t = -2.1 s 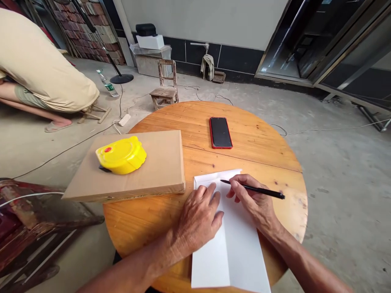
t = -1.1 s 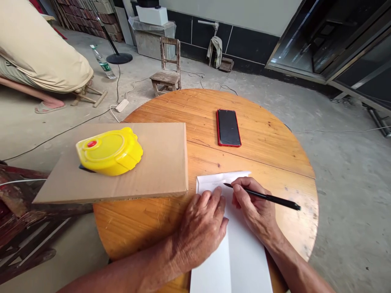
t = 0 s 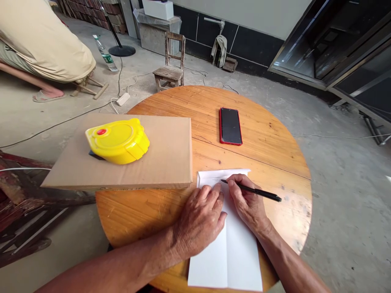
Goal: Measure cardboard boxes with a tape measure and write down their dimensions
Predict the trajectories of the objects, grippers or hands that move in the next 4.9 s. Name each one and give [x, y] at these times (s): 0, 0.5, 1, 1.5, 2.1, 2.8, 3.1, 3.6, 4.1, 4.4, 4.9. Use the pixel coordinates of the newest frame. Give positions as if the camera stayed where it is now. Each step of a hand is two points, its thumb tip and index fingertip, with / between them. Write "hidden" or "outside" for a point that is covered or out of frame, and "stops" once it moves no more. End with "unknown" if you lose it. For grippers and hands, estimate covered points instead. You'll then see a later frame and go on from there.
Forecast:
black pen: [252, 190] [251, 190] [250, 190] [250, 190] [250, 190] [250, 190] [249, 189] [248, 190] [248, 190] [248, 191] [265, 189]
right hand: [231, 181]/[228, 185] [230, 181]/[226, 184] [230, 181]/[227, 185] [229, 181]/[226, 185] [229, 181]/[227, 185] [230, 181]/[227, 185] [229, 181]/[226, 184] [228, 182]/[225, 186] [228, 182]/[225, 186] [228, 182]/[225, 186] [240, 178]/[238, 183]

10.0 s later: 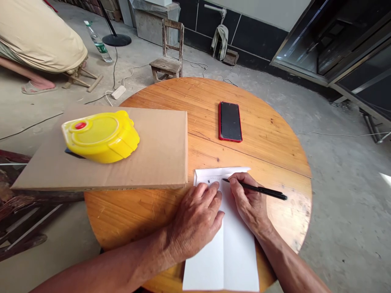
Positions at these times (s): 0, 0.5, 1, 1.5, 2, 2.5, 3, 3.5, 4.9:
black pen: [255, 189] [254, 189] [254, 189] [254, 188] [258, 187] [256, 187] [256, 187] [273, 188] [253, 190]
left hand: [220, 209]/[223, 196] [220, 209]/[223, 196] [220, 208]/[223, 195] [219, 208]/[222, 195] [220, 209]/[223, 196] [220, 209]/[223, 197] [219, 209]/[223, 196] [218, 208]/[223, 198] [225, 249]/[221, 217]
right hand: [233, 179]/[231, 185] [233, 180]/[230, 185] [232, 180]/[230, 186] [232, 180]/[230, 185] [236, 178]/[233, 183] [233, 178]/[231, 185] [234, 178]/[232, 185] [250, 174]/[246, 175] [277, 202]/[266, 189]

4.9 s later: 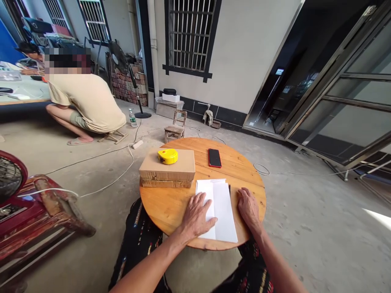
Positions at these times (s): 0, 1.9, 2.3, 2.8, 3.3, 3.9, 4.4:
yellow tape measure: [168, 155] [168, 155] [168, 155] [168, 155] [168, 155] [165, 155] [209, 153]
left hand: [215, 219]/[212, 202] [216, 219]/[211, 201] [215, 218]/[211, 201] [211, 219]/[208, 202] [212, 220]/[208, 203] [209, 218]/[206, 204] [179, 194]/[178, 180]

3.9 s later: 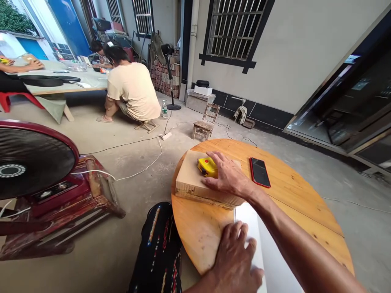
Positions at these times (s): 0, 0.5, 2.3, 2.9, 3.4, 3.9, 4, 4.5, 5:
yellow tape measure: [208, 167] [279, 179] [324, 288] [289, 203] [290, 211] outside outside outside [272, 254]
brown cardboard box: [205, 181] [205, 181] [205, 181] [205, 181] [206, 195] [211, 192] [211, 193] [211, 194] [207, 190]
left hand: [265, 278]/[256, 247] [229, 235]/[229, 214] [160, 198]/[156, 212] [176, 178]/[171, 187] [174, 172]/[169, 161] [182, 202]/[187, 187] [184, 201]/[188, 187] [184, 202]/[188, 188] [178, 211]/[164, 186]
right hand: [206, 179]/[207, 155] [290, 170]/[278, 167] [310, 282]/[281, 238] [281, 207]/[262, 200] [279, 215]/[264, 208] outside outside outside [284, 250]/[267, 226]

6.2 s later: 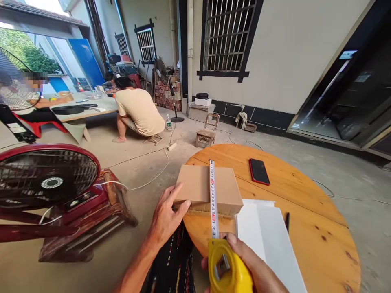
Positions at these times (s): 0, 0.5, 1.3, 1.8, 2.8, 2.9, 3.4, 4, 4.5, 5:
black pen: [287, 222] [287, 222] [287, 222] [287, 222] [289, 226] [289, 226] [359, 246] [293, 222] [290, 225] [294, 225]
yellow tape measure: [238, 233] [221, 282] outside [225, 211] [209, 171] stops
brown cardboard box: [208, 190] [209, 189] [207, 179] stops
white folded paper: [267, 242] [267, 242] [267, 242] [267, 242] [276, 248] [276, 249] [269, 251] [263, 249] stops
left hand: [185, 200]/[183, 184] [186, 200]/[184, 183] [182, 182]/[180, 170] [199, 205]/[202, 193] [266, 250]/[270, 236] [268, 251]/[269, 233] [260, 255]/[265, 239] [267, 245]/[268, 228] [269, 244]/[266, 224] [268, 242]/[266, 224]

